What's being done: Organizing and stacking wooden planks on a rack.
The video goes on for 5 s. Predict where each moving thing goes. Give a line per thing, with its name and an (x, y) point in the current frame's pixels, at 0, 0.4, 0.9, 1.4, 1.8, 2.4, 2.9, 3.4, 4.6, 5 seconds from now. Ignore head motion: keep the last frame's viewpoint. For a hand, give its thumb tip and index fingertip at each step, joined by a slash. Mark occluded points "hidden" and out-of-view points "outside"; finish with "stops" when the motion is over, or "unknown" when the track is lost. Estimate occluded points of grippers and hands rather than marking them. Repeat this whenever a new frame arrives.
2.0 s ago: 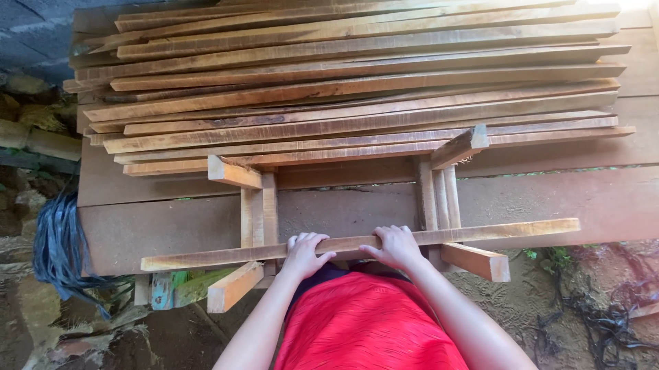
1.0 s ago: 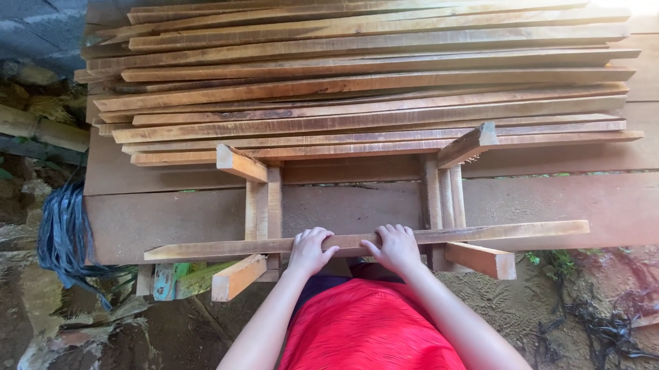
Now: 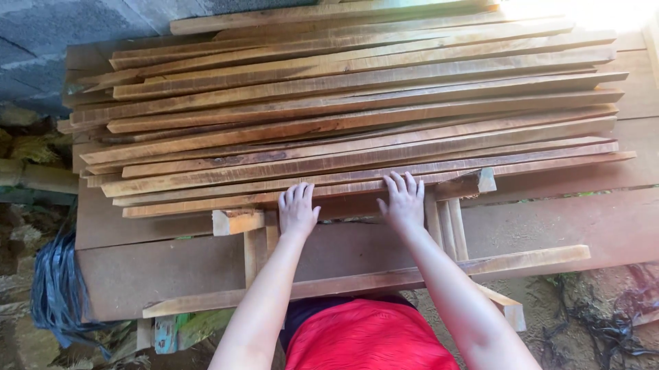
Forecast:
long orange-brown wooden plank: (379, 185) (364, 173) (351, 227) (368, 225) (364, 227) (371, 248) (369, 267) (373, 265) (367, 265) (364, 270)
left hand: (318, 208)/(310, 184) (309, 183)/(306, 174) (286, 250)/(279, 234) (324, 240)/(314, 225) (328, 243)/(319, 228) (347, 295)/(349, 281) (346, 298)/(351, 286) stops
right hand: (379, 200)/(388, 176) (389, 177)/(389, 171) (397, 232)/(399, 220) (365, 232)/(366, 225) (362, 237)/(366, 224) (354, 255)/(362, 241) (357, 276)/(365, 260) (358, 275)/(370, 261) (354, 274)/(367, 259) (353, 277)/(364, 267)

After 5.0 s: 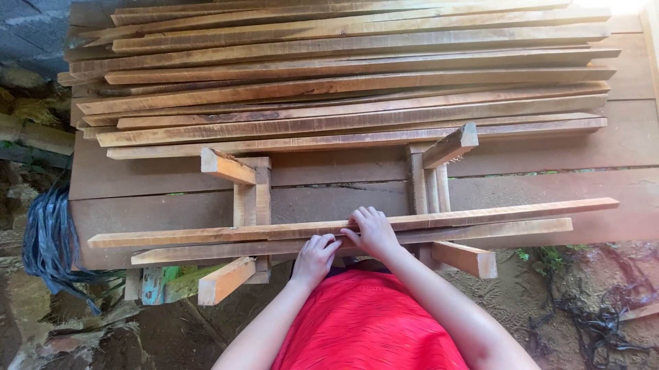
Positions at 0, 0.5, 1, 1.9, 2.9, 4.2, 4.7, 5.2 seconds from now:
short wooden plank with a tapered end: (353, 243) (354, 242) (354, 241) (358, 241) (352, 216) (355, 243) (355, 234) (348, 183)
long orange-brown wooden plank: (354, 226) (356, 226) (358, 226) (363, 227) (358, 204) (360, 228) (360, 220) (360, 192)
left hand: (333, 254)/(339, 242) (333, 253)/(338, 242) (333, 251)/(338, 241) (334, 252)/(339, 242) (331, 227)/(322, 197) (333, 246)/(322, 221) (324, 246)/(324, 213) (328, 205)/(323, 187)
right hand: (343, 232)/(354, 224) (345, 235)/(345, 220) (341, 232)/(351, 220) (341, 236)/(352, 223) (353, 227)/(351, 196) (339, 245)/(352, 221) (354, 244)/(352, 213) (347, 203)/(352, 187)

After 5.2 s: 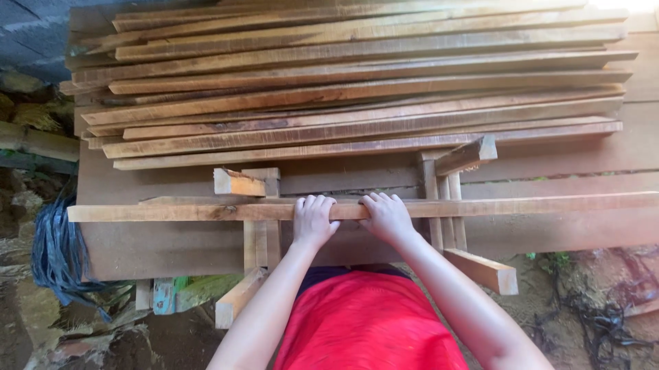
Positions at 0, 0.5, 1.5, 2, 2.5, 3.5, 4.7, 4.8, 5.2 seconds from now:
short wooden plank with a tapered end: (358, 201) (362, 205) (362, 205) (362, 205) (362, 205) (362, 234) (363, 255) stops
long orange-brown wooden plank: (371, 210) (375, 233) (380, 249) (378, 252) (381, 234) (384, 194) (370, 200) stops
left hand: (338, 223)/(333, 205) (341, 242)/(340, 225) (342, 263)/(338, 246) (348, 264)/(338, 248) (335, 251)/(337, 233) (341, 242)/(347, 229) (347, 263)/(336, 248) stops
right hand: (357, 221)/(363, 205) (369, 245)/(371, 227) (364, 260)/(383, 251) (361, 261)/(379, 250) (374, 249)/(377, 231) (371, 206)/(373, 189) (366, 264)/(372, 248) (370, 267)/(375, 250) (364, 265)/(383, 248)

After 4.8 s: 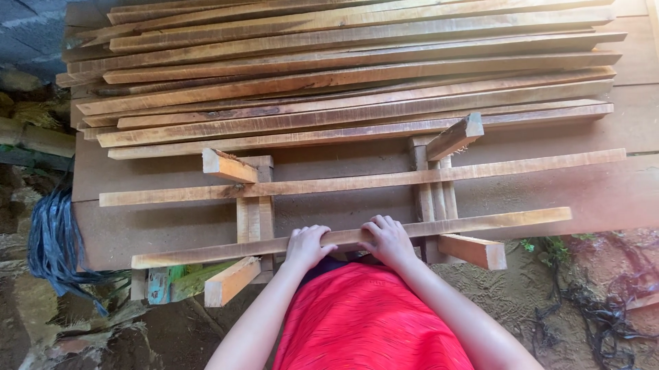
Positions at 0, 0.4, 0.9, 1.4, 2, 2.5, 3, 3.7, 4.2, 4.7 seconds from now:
reddish plank with a dark knot: (364, 101) (364, 101) (364, 101) (364, 101) (364, 101) (364, 101) (361, 103) (365, 120) (354, 116) (354, 116)
left hand: (337, 246)/(326, 226) (338, 244)/(328, 230) (337, 245)/(328, 231) (337, 240)/(328, 228) (321, 128)/(301, 105) (309, 115)/(302, 106) (306, 109)/(301, 102) (312, 117)/(302, 112) (307, 88)/(296, 53) (302, 86)/(294, 56)
right hand: (360, 245)/(365, 229) (355, 244)/(374, 229) (351, 246)/(376, 238) (351, 242)/(376, 234) (360, 124)/(377, 101) (367, 102)/(383, 88) (370, 97)/(383, 92) (367, 107)/(384, 101) (374, 80)/(391, 42) (376, 78)/(389, 48)

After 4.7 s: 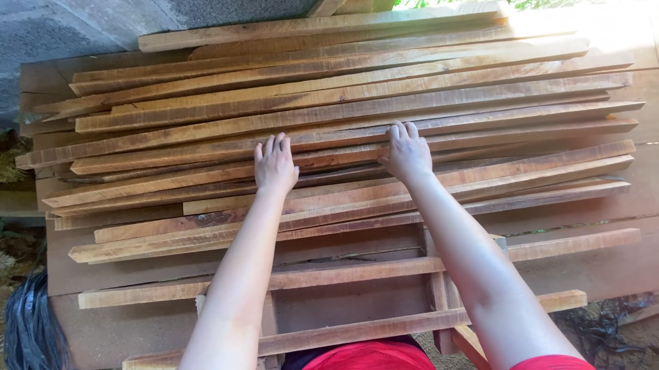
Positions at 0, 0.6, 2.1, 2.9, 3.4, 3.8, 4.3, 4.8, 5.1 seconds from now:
long pale wooden plank: (324, 57) (324, 57) (324, 57) (313, 46) (305, 56) (310, 53) (336, 100) (334, 173) (350, 260)
bowed brown plank with an angled tip: (343, 155) (347, 155) (340, 172) stops
left hand: (295, 167)/(284, 136) (303, 179)/(288, 145) (302, 140)/(287, 126) (278, 49)/(253, 36) (284, 60)/(251, 51) (271, 67)/(253, 47) (259, 115)/(256, 99) (277, 208)/(259, 183) (292, 309)/(279, 278)
right hand: (380, 160)/(393, 129) (386, 160)/(395, 138) (376, 131)/(396, 106) (361, 30)/(381, 14) (352, 38)/(381, 27) (359, 42)/(382, 27) (388, 92)/(392, 81) (426, 189)/(427, 153) (447, 289)/(452, 255)

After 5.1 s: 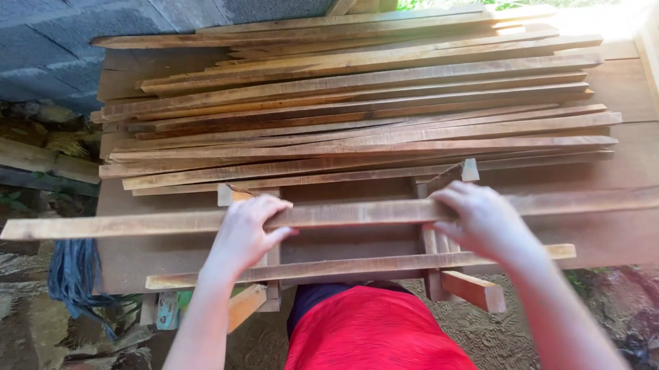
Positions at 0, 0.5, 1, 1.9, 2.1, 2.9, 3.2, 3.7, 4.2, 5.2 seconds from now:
short wooden plank with a tapered end: (360, 265) (360, 265) (360, 265) (360, 265) (360, 265) (360, 265) (360, 265) (353, 277) stops
long pale wooden plank: (350, 214) (373, 261) (359, 251) (360, 262) (360, 260) (363, 262) (356, 255) (360, 262) (360, 258) (351, 259)
left hand: (296, 233)/(288, 208) (303, 273)/(299, 254) (327, 272)/(310, 244) (322, 285)/(303, 251) (321, 284)/(302, 254) (327, 289)/(306, 249) (326, 289)/(306, 244) (321, 287)/(306, 260) (319, 289)/(317, 274) (319, 287)/(316, 277)
right hand: (431, 228)/(437, 200) (398, 270)/(398, 250) (355, 259)/(363, 241) (347, 270)/(361, 252) (346, 270)/(360, 250) (344, 274)/(364, 256) (344, 262)/(358, 253) (341, 266)/(351, 251) stops

